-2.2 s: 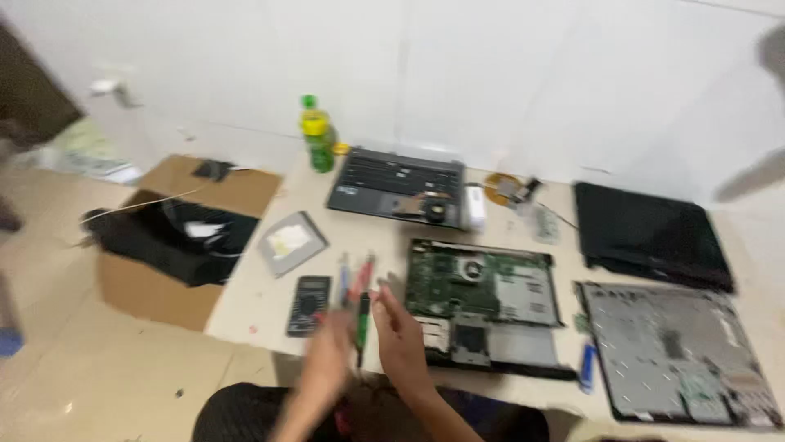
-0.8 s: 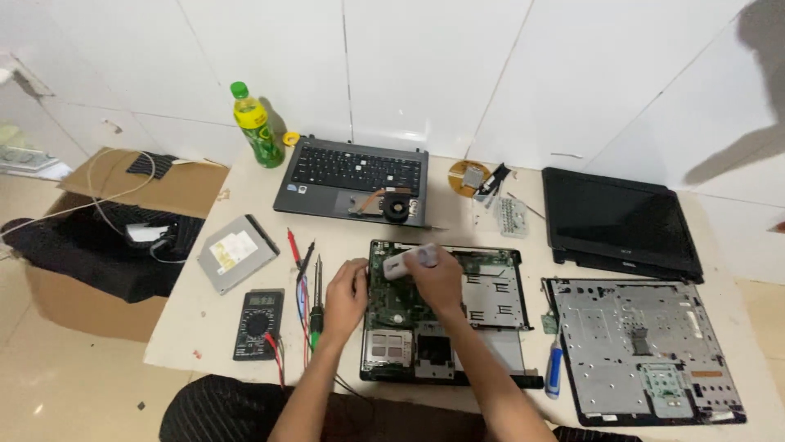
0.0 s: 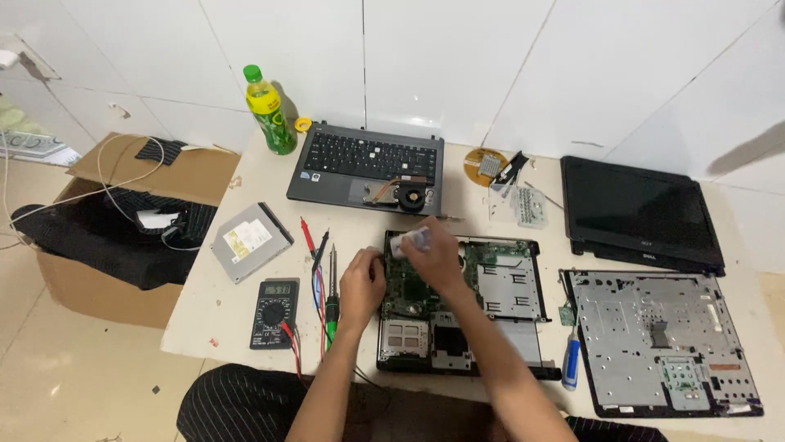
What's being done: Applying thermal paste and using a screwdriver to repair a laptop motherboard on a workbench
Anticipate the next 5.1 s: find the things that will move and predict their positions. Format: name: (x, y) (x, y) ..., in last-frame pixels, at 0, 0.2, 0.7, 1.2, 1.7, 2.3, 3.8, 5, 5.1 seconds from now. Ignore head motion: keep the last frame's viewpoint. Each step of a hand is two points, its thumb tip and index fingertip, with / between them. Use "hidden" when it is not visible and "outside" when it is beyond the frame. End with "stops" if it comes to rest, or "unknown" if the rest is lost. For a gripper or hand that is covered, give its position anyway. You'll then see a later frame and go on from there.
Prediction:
white cleaning brush: (410, 242) (409, 245) (426, 258) (443, 253) (456, 252) (439, 261) (467, 278) (488, 245) (463, 257)
right hand: (408, 232)/(418, 231) (404, 243)/(416, 238) (418, 250)/(429, 241) (446, 240)/(452, 238) (439, 245)/(450, 244) (427, 254)/(439, 248) (444, 280)/(452, 268) (465, 246)/(478, 233) (459, 245)/(469, 236)

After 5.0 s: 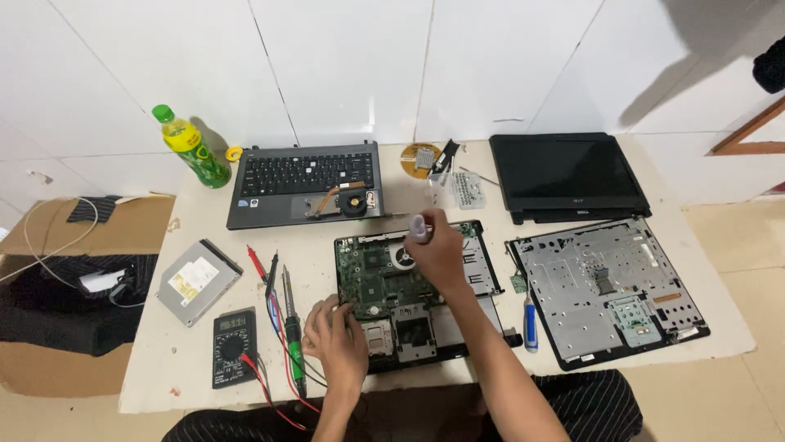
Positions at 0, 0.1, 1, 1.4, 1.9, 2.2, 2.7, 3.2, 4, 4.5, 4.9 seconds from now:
white cleaning brush: (418, 230) (399, 246) (421, 230) (441, 237) (437, 263) (432, 267) (418, 275) (428, 279) (503, 261) (500, 237) (487, 236)
right hand: (407, 236)/(416, 221) (402, 237)/(410, 226) (416, 228)/(424, 220) (433, 234)/(437, 224) (432, 263)/(436, 254) (420, 275)/(423, 263) (408, 277)/(414, 265) (428, 276)/(431, 260) (490, 263)/(495, 252) (481, 240)/(487, 230) (477, 236)/(484, 228)

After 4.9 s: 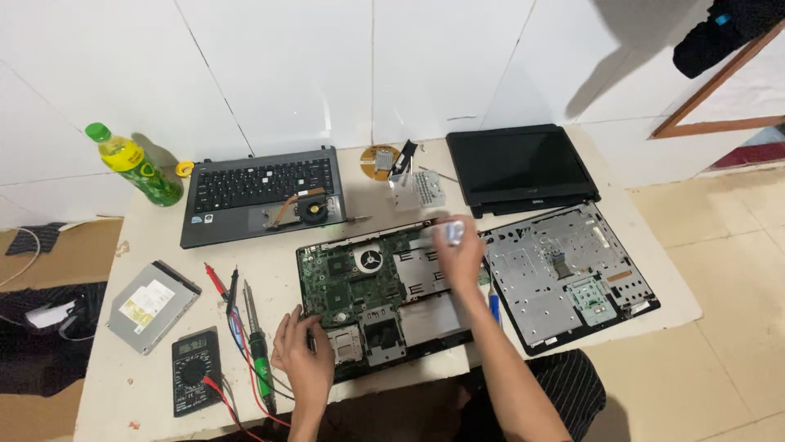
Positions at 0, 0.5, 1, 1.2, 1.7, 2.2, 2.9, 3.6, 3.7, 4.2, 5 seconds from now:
white cleaning brush: (445, 233) (419, 230) (439, 238) (482, 229) (454, 252) (459, 257) (470, 244) (448, 255) (424, 276) (452, 293) (451, 314)
right hand: (435, 234)/(441, 225) (419, 226)/(422, 220) (443, 233)/(454, 222) (465, 231)/(474, 218) (451, 250)/(456, 240) (458, 257)/(459, 245) (470, 245)/(470, 232) (439, 265)/(445, 252) (424, 275)/(430, 261) (435, 300)/(444, 281) (436, 313)/(442, 301)

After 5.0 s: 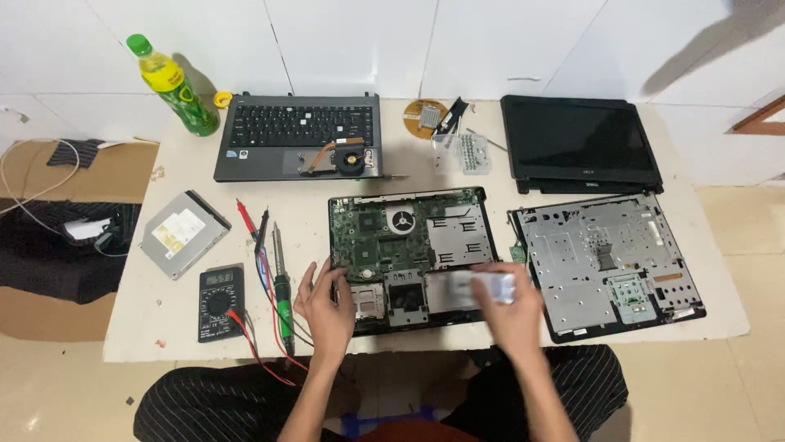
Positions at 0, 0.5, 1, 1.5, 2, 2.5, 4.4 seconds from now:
white cleaning brush: (485, 287) (460, 294) (498, 294) (498, 296) (425, 331) (310, 249) (303, 226)
cooling fan with copper heat pipe: (343, 158) (343, 158) (343, 158) (343, 158) (343, 158) (343, 158) (396, 225)
left hand: (342, 283)/(347, 275) (341, 283)/(346, 275) (342, 283)/(346, 274) (345, 279)/(349, 266) (395, 335)/(410, 301) (284, 244)/(316, 221) (410, 248)/(399, 202)
right hand: (468, 284)/(477, 273) (448, 289)/(456, 283) (489, 289)/(497, 278) (503, 293)/(512, 287) (408, 341)/(427, 318) (464, 367)/(463, 352) (481, 367)/(460, 354)

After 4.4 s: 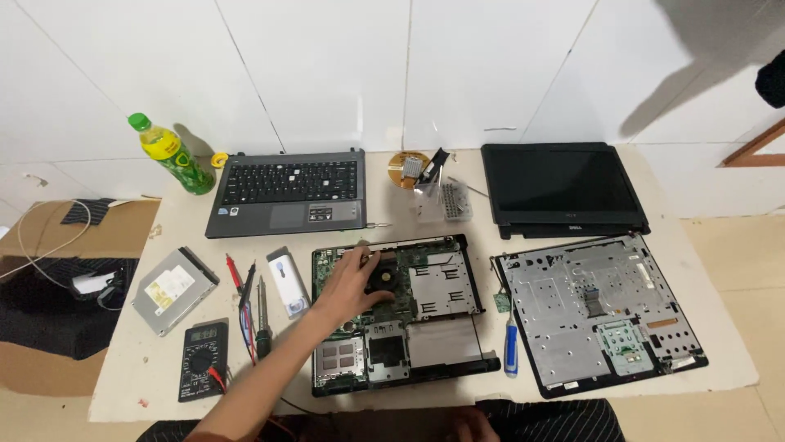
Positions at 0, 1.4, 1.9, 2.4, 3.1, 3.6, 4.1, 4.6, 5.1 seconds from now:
left hand: (393, 298)/(381, 252) (360, 280)/(352, 260) (362, 285)/(352, 262) (359, 278)/(353, 258) stops
right hand: (476, 421)/(455, 407) (410, 266)/(407, 252) (412, 264)/(408, 262) (406, 259)/(408, 261) (405, 259)/(409, 259) (407, 263)/(410, 261) stops

